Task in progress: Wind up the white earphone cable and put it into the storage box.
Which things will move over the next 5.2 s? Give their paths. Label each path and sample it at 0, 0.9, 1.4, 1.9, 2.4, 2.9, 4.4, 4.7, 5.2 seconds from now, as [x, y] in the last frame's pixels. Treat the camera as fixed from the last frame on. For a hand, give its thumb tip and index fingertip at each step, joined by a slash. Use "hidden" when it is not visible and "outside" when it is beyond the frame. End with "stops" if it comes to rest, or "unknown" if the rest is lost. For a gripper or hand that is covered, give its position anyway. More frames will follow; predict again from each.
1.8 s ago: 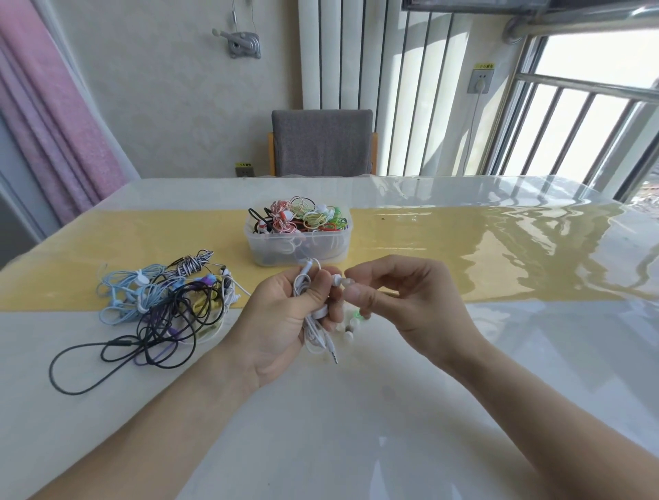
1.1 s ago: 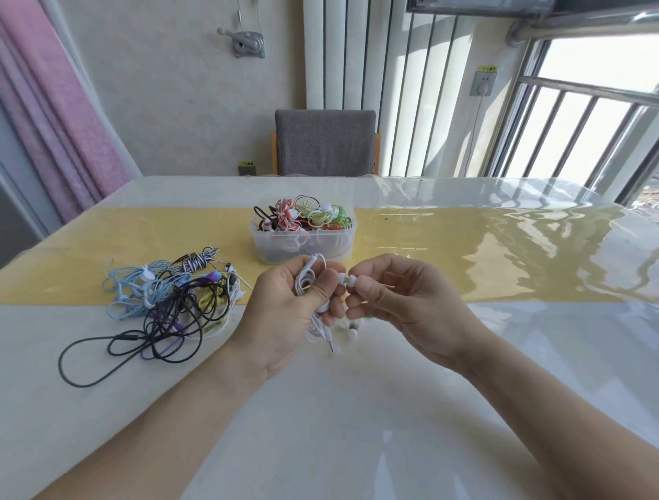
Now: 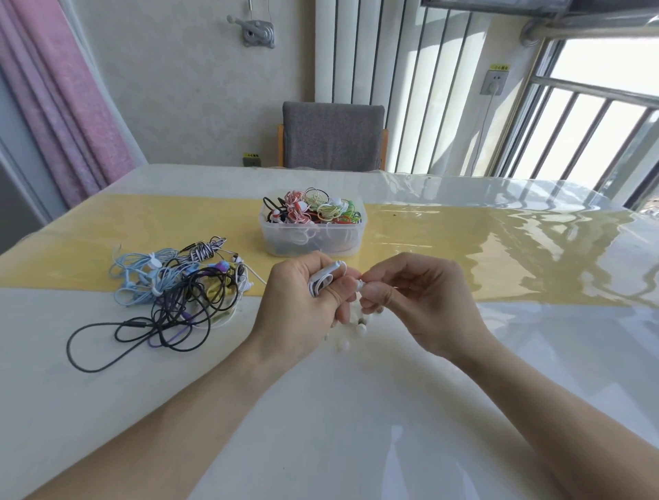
white earphones: [327, 283] [325, 277] [329, 309] [327, 309] [329, 306] [332, 292] [329, 295] [323, 292] [326, 304]
white silicone ear tip: [359, 285] [361, 276] [360, 287] [361, 282] [363, 291] [365, 291] [359, 270] [336, 250] hidden
left hand: [352, 276]/[354, 280] [354, 270]/[354, 271] [356, 275]/[355, 291] [357, 277]/[359, 288] [360, 286]/[364, 287] [361, 283]/[359, 288] [353, 267]/[359, 267] [332, 245]/[348, 250] [360, 271]/[357, 272]
right hand: [364, 289]/[367, 288] [364, 283]/[366, 282] [358, 292]/[361, 287] [364, 287]/[361, 283] [371, 297]/[360, 289] [370, 301]/[351, 294] [367, 278]/[363, 270] [360, 304]/[358, 264] [362, 282]/[355, 280]

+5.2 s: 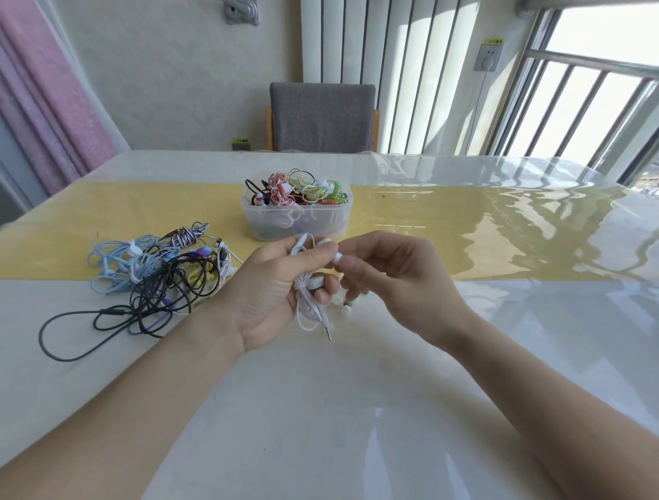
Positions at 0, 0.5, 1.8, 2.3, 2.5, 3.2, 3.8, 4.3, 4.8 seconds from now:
white earphones: [307, 286] [307, 289] [308, 275] [311, 278] [311, 278] [311, 279] [313, 270] [316, 191] [318, 170]
white silicone ear tip: hidden hidden [325, 242] [332, 252] [337, 256] [322, 243] hidden hidden hidden
left hand: [341, 250]/[338, 252] [333, 252]/[344, 256] [333, 249]/[342, 256] [337, 257]/[343, 266] [341, 263]/[344, 268] [328, 248]/[338, 258] [318, 235]/[334, 230] [311, 221]/[322, 213] [273, 231]/[279, 223]
right hand: [343, 262]/[337, 260] [353, 298]/[345, 297] [355, 266]/[348, 256] [351, 275]/[343, 264] [361, 283]/[352, 274] [346, 262]/[350, 245] [328, 296]/[334, 216] [335, 202]/[332, 198] [317, 177]/[338, 181]

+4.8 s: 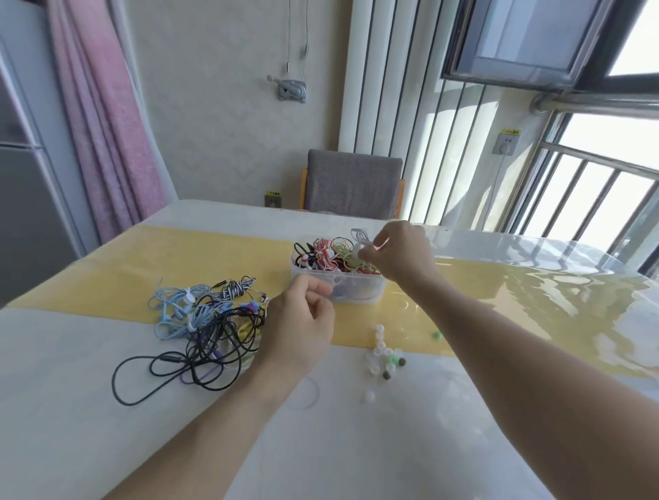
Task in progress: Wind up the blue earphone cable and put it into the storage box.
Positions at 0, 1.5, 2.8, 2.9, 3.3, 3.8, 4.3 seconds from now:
light blue earphones: [180, 318] [187, 328] [347, 320] [366, 333] [349, 421] [351, 417] [362, 411]
left hand: [323, 297]/[330, 290] [190, 327]/[185, 325] [372, 303]/[377, 302] [389, 315]/[391, 316] [404, 360]/[393, 371] [397, 345]/[400, 349] [386, 339]/[393, 333]
right hand: [360, 247]/[378, 253] [245, 324]/[254, 294] [412, 301]/[391, 307] [412, 310]/[394, 310] [413, 357]/[386, 353] [389, 361]/[383, 339] [387, 348]/[395, 344]

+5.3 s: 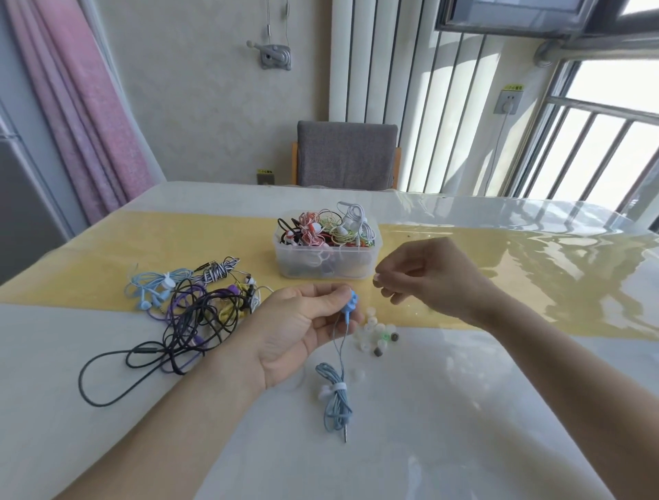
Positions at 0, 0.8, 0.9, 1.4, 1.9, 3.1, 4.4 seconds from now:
light blue earphones: [338, 387] [350, 391] [347, 389] [351, 393] stops
white silicone ear tip: [376, 277] [397, 310] [395, 312] [396, 316] [397, 327] [390, 319] [386, 318]
left hand: [351, 296]/[357, 294] [386, 311]/[386, 301] [384, 311]/[384, 303] [392, 313]/[388, 309] [399, 326]/[388, 323] [386, 317]/[384, 313] [380, 315]/[384, 312]
right hand: [381, 279]/[382, 280] [402, 322]/[395, 314] [406, 323]/[398, 316] [405, 327]/[400, 321] [404, 338]/[397, 332] [401, 321]/[393, 317] [391, 328]/[385, 314]

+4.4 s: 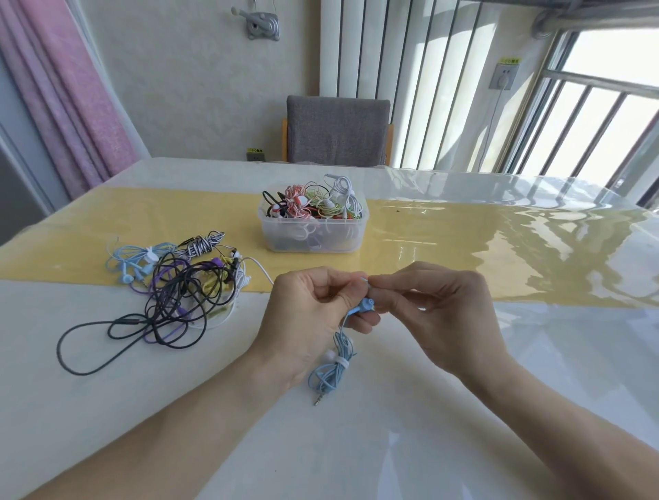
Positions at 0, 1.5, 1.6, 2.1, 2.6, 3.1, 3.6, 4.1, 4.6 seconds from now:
left hand: [363, 283]/[368, 280] [364, 267]/[374, 274] [362, 266]/[374, 274] [367, 267]/[379, 275] [368, 269]/[377, 277] [365, 268]/[375, 276] [369, 275]/[370, 284] [367, 275]/[377, 282] [370, 275]/[383, 285]
right hand: [374, 295]/[368, 281] [375, 285]/[365, 271] [378, 284]/[364, 270] [378, 282]/[370, 271] [380, 281]/[369, 278] [383, 278]/[369, 274] [378, 280]/[369, 282] [374, 284]/[366, 274] [376, 290]/[372, 276]

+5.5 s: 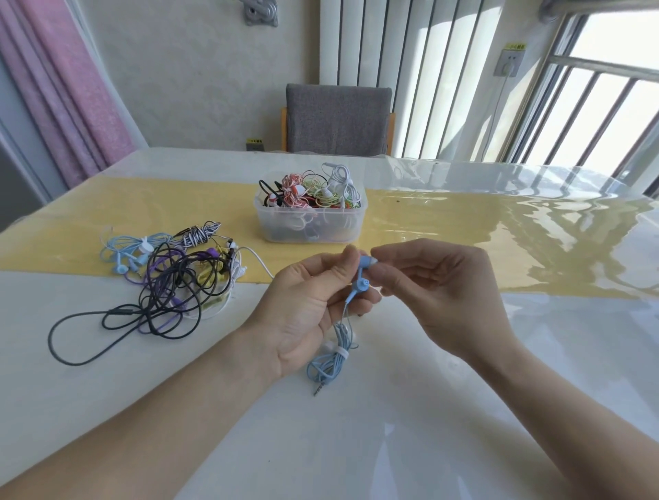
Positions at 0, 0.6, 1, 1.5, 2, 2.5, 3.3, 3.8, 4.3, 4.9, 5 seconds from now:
white silicone ear tip: [373, 261] [374, 264] [372, 266] [372, 281] [366, 270] [370, 267] [373, 274] [375, 276] [372, 278] [372, 263] [371, 266]
left hand: [361, 257]/[375, 262] [360, 263]/[368, 258] [359, 263]/[367, 258] [359, 276]/[367, 277] [364, 273]/[371, 266] [365, 272]/[372, 269] [368, 276]/[374, 274] [367, 279]/[381, 281] [367, 278]/[378, 286] [363, 270]/[370, 268] [365, 271]/[369, 270]
right hand: [371, 269]/[371, 259] [377, 267]/[373, 260] [383, 267]/[374, 264] [380, 281]/[372, 280] [374, 274]/[365, 266] [374, 274]/[368, 266] [383, 279]/[372, 272] [384, 281]/[376, 278] [385, 285]/[369, 278] [374, 270]/[374, 262] [371, 273]/[370, 268]

